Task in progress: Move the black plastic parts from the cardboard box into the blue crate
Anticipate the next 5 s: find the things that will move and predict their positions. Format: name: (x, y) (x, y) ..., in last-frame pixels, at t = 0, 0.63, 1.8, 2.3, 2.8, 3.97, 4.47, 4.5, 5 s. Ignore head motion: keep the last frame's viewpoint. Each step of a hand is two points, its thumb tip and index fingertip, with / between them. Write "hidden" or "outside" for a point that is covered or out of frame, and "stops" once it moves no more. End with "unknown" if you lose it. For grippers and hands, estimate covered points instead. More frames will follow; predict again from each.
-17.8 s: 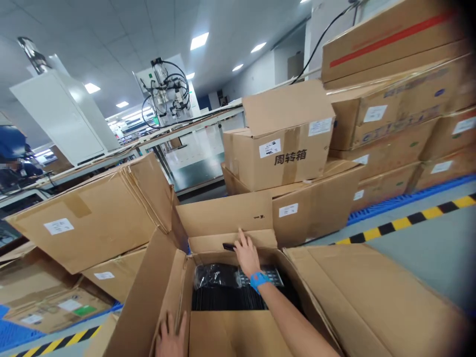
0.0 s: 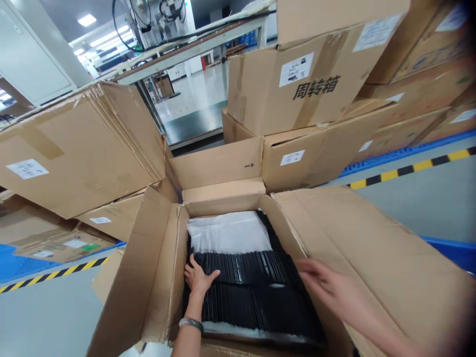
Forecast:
stack of black plastic parts: (205, 268) (205, 268) hidden outside hidden hidden hidden hidden hidden
stack of black plastic parts: (231, 269) (231, 269) (254, 255) hidden hidden hidden hidden hidden hidden
stack of black plastic plates: (259, 268) (259, 268) (259, 268) (259, 268) (259, 268) (238, 261) hidden hidden hidden
left hand: (215, 269)/(190, 254) (213, 280)/(190, 254) unknown
right hand: (291, 270)/(280, 262) (218, 273)/(216, 259) (257, 237)/(254, 239) unknown

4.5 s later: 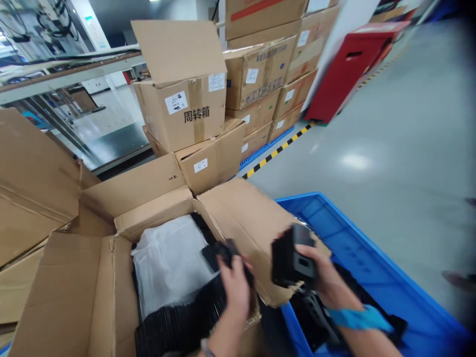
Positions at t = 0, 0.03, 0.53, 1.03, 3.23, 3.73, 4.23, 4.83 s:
thick stack of black plastic parts: (202, 309) (202, 309) (202, 309) (202, 309) (214, 306) (216, 302) (220, 301) (221, 298)

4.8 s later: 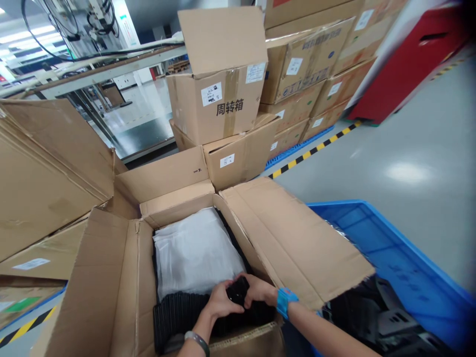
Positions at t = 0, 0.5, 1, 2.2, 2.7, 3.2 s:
thick stack of black plastic parts: (238, 293) (233, 286) (393, 338) hidden hidden hidden
row of black plastic parts: (176, 314) (176, 314) (176, 314) (195, 315) (195, 312) (197, 306)
left hand: (244, 315)/(237, 285) (234, 273)/(233, 262) (387, 317)/(353, 292) (187, 312)/(161, 318) (183, 300)/(177, 303) (198, 306)/(194, 301)
right hand: (248, 311)/(236, 284) (246, 288)/(231, 259) (397, 329)/(364, 294) unknown

